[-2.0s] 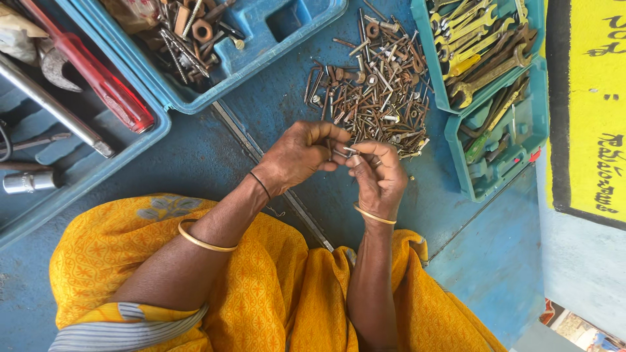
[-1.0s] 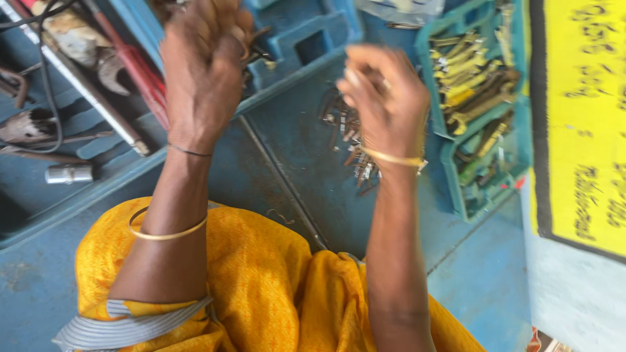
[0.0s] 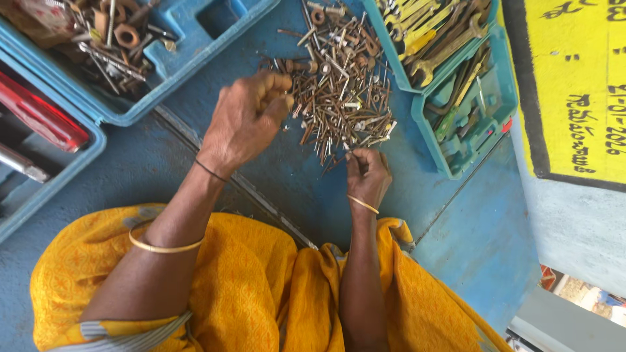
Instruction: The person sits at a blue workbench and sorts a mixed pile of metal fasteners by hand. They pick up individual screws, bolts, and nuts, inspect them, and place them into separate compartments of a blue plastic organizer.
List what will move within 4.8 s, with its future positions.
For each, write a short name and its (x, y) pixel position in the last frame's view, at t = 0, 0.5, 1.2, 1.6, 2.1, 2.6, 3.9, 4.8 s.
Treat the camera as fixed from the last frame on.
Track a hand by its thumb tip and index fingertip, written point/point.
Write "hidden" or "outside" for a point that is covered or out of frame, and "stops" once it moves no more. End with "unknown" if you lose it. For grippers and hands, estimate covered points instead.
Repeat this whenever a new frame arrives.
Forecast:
rusty screw: (334, 164) (334, 164) (334, 164) (334, 164) (334, 164) (334, 164) (334, 164) (318, 164)
left hand: (283, 102)/(285, 90) (291, 114)/(291, 103) (309, 126)/(313, 130) (308, 122)/(315, 129) (299, 113)/(310, 128) (306, 122)/(317, 133) (185, 4)/(234, 27) (298, 111)/(307, 134)
right hand: (350, 157)/(356, 154) (341, 166)/(346, 161) (341, 158)/(344, 155) (357, 165)/(356, 163) (330, 157)/(334, 155) (334, 149)/(334, 141) (356, 165)/(355, 160) (324, 166)/(322, 164)

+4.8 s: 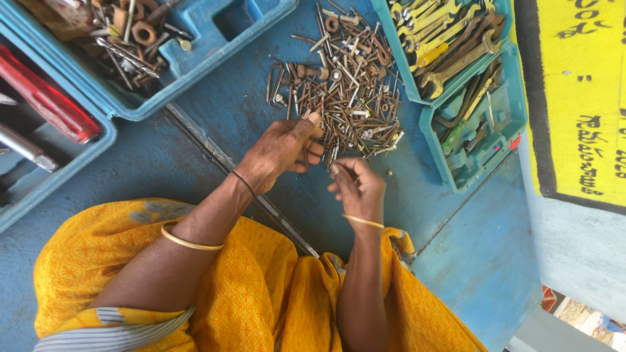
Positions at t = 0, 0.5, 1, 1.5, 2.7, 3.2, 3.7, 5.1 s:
left hand: (312, 114)/(319, 137) (305, 110)/(309, 123) (301, 102)/(310, 121) (293, 94)/(302, 111) (224, 31)/(275, 62) outside outside/(246, 11) (320, 130)/(323, 142)
right hand: (336, 169)/(333, 168) (331, 164)/(334, 164) (329, 155)/(330, 152) (324, 157)/(328, 157) (256, 106)/(257, 106) (76, 24)/outside (381, 171)/(382, 162) (323, 170)/(322, 167)

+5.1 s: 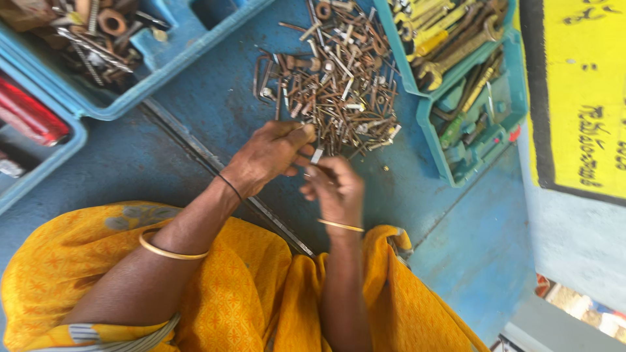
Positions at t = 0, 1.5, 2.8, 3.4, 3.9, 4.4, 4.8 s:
long silver screw: (317, 155) (303, 139) (290, 130) (286, 127) (177, 83) outside hidden
left hand: (308, 127)/(312, 138) (304, 139)/(314, 137) (290, 104)/(306, 126) (286, 92)/(305, 116) outside outside (200, 11)/(238, 30)
right hand: (312, 168)/(311, 165) (353, 155)/(352, 159) (346, 162)/(348, 166) (342, 172)/(342, 175) outside (232, 113)/(235, 104) (350, 167)/(351, 162)

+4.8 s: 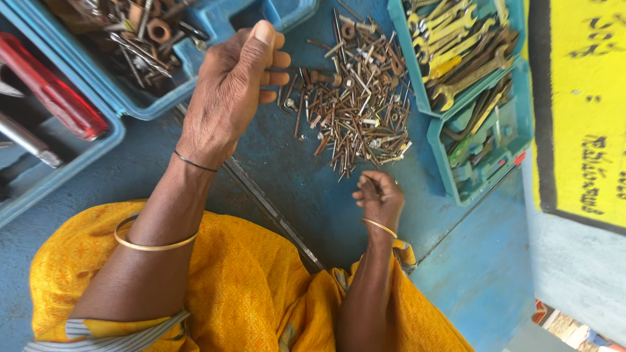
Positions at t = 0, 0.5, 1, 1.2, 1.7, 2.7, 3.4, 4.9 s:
left hand: (262, 29)/(280, 46) (296, 61)/(304, 75) (325, 123)/(330, 143) (323, 121)/(328, 137) (324, 120)/(328, 137) (328, 129)/(330, 146) stops
right hand: (364, 177)/(364, 173) (353, 173)/(355, 174) (352, 177)/(352, 172) (348, 180)/(349, 180) (342, 183)/(344, 184) (351, 174)/(349, 169) (335, 181)/(340, 169) (352, 186)/(347, 178)

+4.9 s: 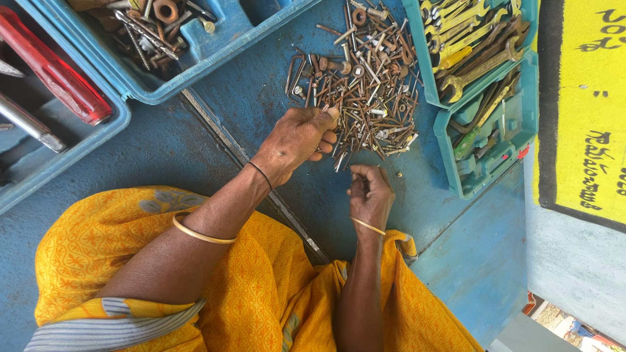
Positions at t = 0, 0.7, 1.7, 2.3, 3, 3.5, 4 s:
left hand: (333, 110)/(334, 130) (334, 107)/(334, 130) outside outside outside (317, 44)/(323, 61) (321, 77)/(325, 101)
right hand: (356, 175)/(352, 167) (352, 164)/(357, 162) outside outside (285, 76)/(289, 64) (369, 168)/(369, 166) (358, 158)/(360, 158)

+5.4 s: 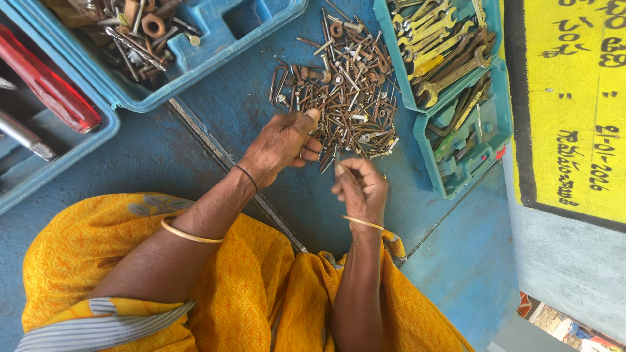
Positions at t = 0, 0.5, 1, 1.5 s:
right hand: (341, 168)/(339, 167) (340, 163)/(340, 153) (337, 175)/(345, 172) (340, 167)/(343, 164)

